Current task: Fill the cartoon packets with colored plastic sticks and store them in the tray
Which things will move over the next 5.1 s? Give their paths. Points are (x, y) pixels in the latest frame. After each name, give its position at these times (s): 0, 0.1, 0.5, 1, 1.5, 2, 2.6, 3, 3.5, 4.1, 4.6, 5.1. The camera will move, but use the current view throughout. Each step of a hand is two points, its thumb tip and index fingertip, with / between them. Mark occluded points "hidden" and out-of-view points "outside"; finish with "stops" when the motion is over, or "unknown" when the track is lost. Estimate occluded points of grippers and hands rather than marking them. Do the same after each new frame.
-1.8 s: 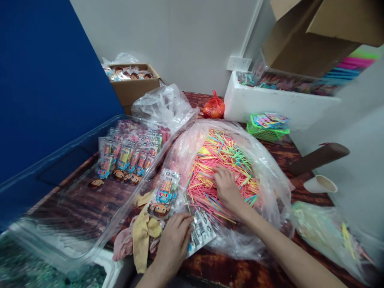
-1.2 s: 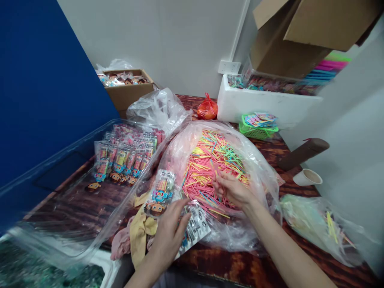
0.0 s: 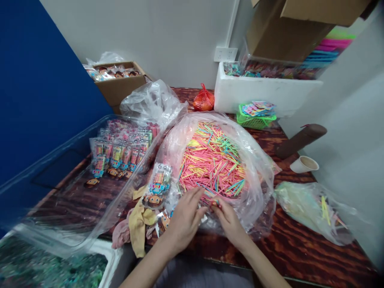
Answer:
cartoon foil packet: (178, 217) (178, 217) (178, 217) (179, 225) (175, 221) (172, 214) (166, 220) (162, 216) (158, 215) (158, 184) (159, 183) (161, 181)
bunch of pink and yellow plastic sticks: (212, 202) (215, 204) (212, 206) (211, 204) (211, 206) (211, 199) (192, 183) (181, 189) (169, 203) hidden hidden hidden
left hand: (204, 210)/(207, 192) (193, 206)/(195, 193) (182, 208)/(184, 202) (177, 209)/(184, 210) (173, 201)/(174, 202) (174, 201)/(176, 208) (177, 203)/(180, 210) (172, 202)/(179, 198) (168, 204)/(172, 198) (159, 179)/(157, 170) (159, 180)/(157, 170) (159, 179)/(152, 167)
right hand: (212, 207)/(207, 208) (216, 207)/(210, 209) (215, 209)/(211, 208) (211, 209)/(208, 210) (211, 207)/(206, 211) (211, 201)/(207, 202) (191, 175)/(187, 178) (184, 186)/(183, 178) (171, 200)/(163, 200) (201, 184)/(198, 179) (203, 186)/(199, 181) (209, 164)/(207, 168)

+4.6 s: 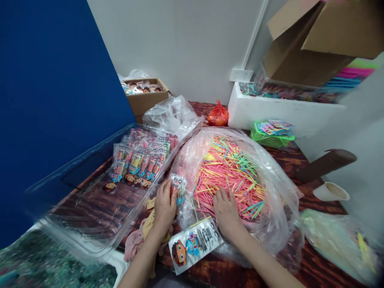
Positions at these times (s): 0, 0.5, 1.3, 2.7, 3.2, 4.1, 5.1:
cartoon foil packet: (196, 244) (196, 244) (196, 244) (196, 244) (205, 240) (193, 236) (186, 232)
bunch of pink and blue plastic sticks: hidden hidden (236, 201) (227, 220) (232, 217) (234, 228) (233, 230)
left hand: (175, 190)/(173, 180) (175, 190)/(169, 177) (185, 204)/(184, 187) (203, 231)/(202, 215) (201, 222)/(199, 229) (196, 214)/(190, 211) (188, 211)/(184, 220)
right hand: (219, 203)/(213, 196) (228, 180)/(226, 184) (234, 200)/(230, 200) (228, 221)/(221, 218) (232, 218)/(227, 216) (233, 228)/(226, 226) (229, 230)/(224, 232)

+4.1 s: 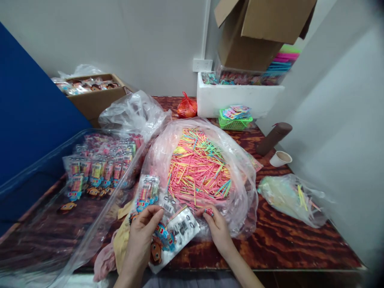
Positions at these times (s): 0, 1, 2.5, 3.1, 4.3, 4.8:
cartoon foil packet: (161, 232) (152, 230) (167, 241) (168, 239) (136, 202) (144, 197)
bunch of pink and blue plastic sticks: (205, 211) (204, 213) (195, 195) (190, 202) hidden hidden
left hand: (164, 209)/(161, 208) (155, 209)/(153, 218) (170, 220)/(173, 223) (170, 220)/(177, 226) (142, 220)/(146, 217) (144, 195)/(138, 185)
right hand: (204, 211)/(198, 212) (201, 214)/(197, 217) (196, 188)/(194, 188) (189, 194)/(187, 195) (216, 166)/(237, 140) unknown

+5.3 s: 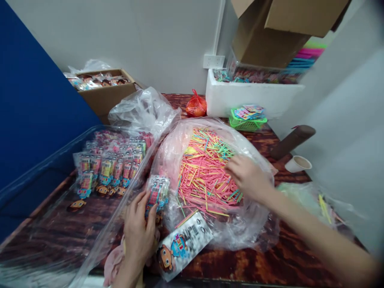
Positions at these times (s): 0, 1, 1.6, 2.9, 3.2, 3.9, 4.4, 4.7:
cartoon foil packet: (183, 245) (183, 245) (183, 245) (183, 245) (183, 245) (177, 238) (176, 246) (171, 252)
right hand: (229, 168)/(226, 170) (349, 217)/(342, 214) (323, 197)/(366, 183) unknown

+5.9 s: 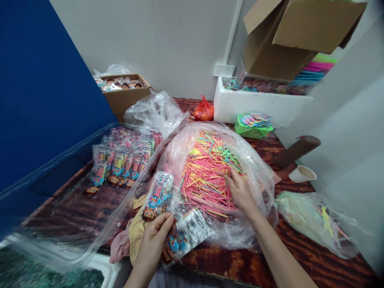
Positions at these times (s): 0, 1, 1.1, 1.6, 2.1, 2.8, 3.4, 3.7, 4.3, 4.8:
cartoon foil packet: (172, 236) (191, 233) (194, 237) (177, 230) (167, 232) (167, 231) (162, 230) (163, 232) (167, 232) (177, 237)
bunch of multicolored plastic sticks: (228, 177) (212, 214) (210, 215) (229, 188) (233, 197) (219, 212) (284, 201) (249, 199) (205, 211) (207, 189)
left hand: (175, 216)/(175, 223) (188, 224)/(192, 229) (205, 231)/(212, 235) (179, 213)/(178, 219) (170, 213)/(167, 216) (166, 212)/(164, 212) (166, 212)/(161, 214) (168, 214)/(163, 211) (169, 215)/(169, 212) (179, 219)/(182, 217)
right hand: (225, 176)/(225, 180) (213, 216)/(209, 221) (210, 218)/(206, 220) (229, 190)/(224, 189) (227, 197)/(222, 200) (219, 214)/(213, 214) (269, 196)/(264, 191) (245, 197)/(238, 194) (204, 213)/(198, 214) (207, 184)/(203, 186)

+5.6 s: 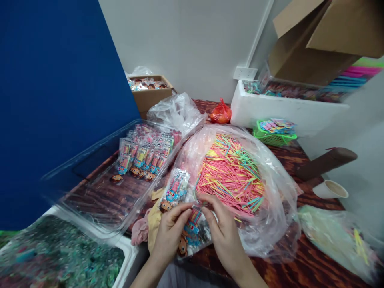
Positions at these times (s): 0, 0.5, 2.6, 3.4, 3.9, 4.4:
cartoon foil packet: (191, 225) (180, 216) (176, 191) stops
bunch of pink and green plastic sticks: hidden hidden (231, 190) (230, 202) (229, 219) (240, 196)
left hand: (191, 211)/(194, 206) (182, 206)/(182, 203) (217, 196)/(215, 187) (221, 189)/(221, 177) (227, 195)/(231, 192) (234, 210)/(233, 218)
right hand: (203, 209)/(196, 201) (205, 204)/(204, 183) (232, 191)/(231, 192) (229, 201)/(227, 202) (225, 208)/(223, 209) (245, 186)/(243, 187)

